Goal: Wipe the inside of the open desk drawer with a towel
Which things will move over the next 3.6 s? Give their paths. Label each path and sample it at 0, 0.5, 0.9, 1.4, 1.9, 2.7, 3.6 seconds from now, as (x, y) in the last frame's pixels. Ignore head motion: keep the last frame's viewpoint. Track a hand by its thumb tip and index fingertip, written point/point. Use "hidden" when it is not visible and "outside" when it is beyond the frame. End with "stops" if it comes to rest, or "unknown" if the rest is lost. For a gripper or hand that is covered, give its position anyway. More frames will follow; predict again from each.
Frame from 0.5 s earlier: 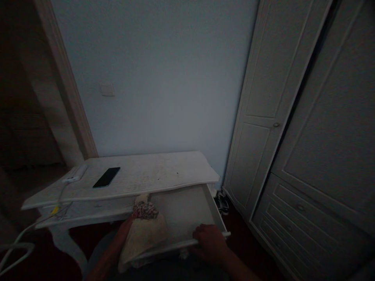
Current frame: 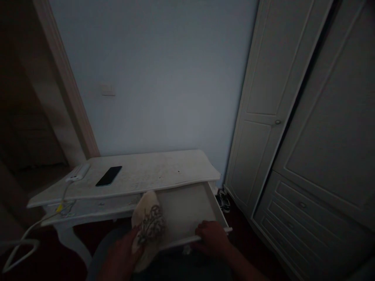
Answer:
beige patterned towel: (169, 224) (188, 221) (160, 221) (177, 220) (162, 220) (208, 215) (166, 211)
right hand: (194, 248)/(199, 240) (193, 250)/(198, 239) (192, 249)/(198, 241) (193, 251)/(198, 241) (193, 251)/(198, 241) (196, 245)/(195, 240) (156, 237)/(156, 218)

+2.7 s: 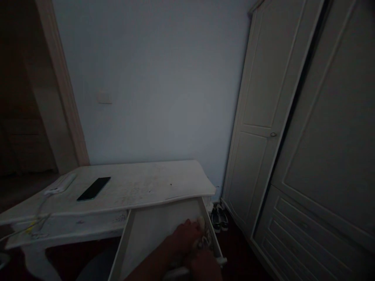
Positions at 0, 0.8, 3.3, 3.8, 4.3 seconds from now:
beige patterned towel: (200, 236) (154, 231) (117, 248) (117, 253) (174, 237)
left hand: (194, 253)/(201, 238) (136, 257)/(145, 237) unknown
right hand: (185, 275)/(185, 267) (137, 265)/(141, 240) (116, 253)/(121, 231) (123, 249)/(125, 231) (163, 232)/(172, 209)

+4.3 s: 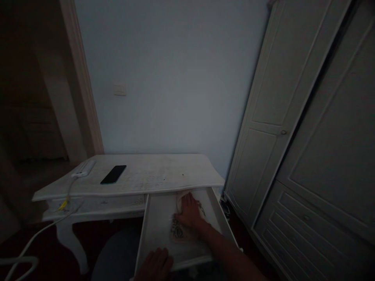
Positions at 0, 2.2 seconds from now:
beige patterned towel: (186, 221) (178, 228)
right hand: (177, 216)/(183, 197) (162, 225)/(160, 211)

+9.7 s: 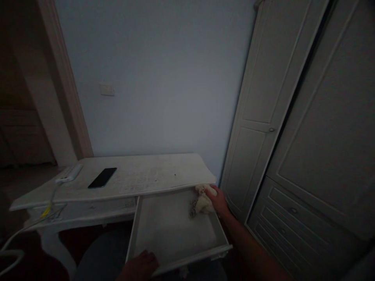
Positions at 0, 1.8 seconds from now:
beige patterned towel: (202, 201) (174, 219)
right hand: (205, 189)/(207, 188) (178, 222)/(172, 209)

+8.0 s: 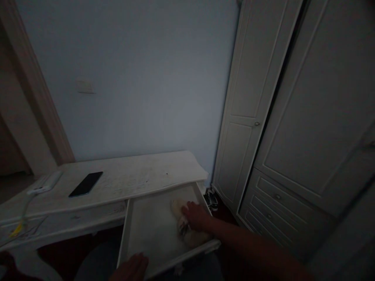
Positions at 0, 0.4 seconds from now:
beige patterned towel: (186, 223) (173, 211)
right hand: (188, 222)/(182, 210) (154, 211)/(153, 202)

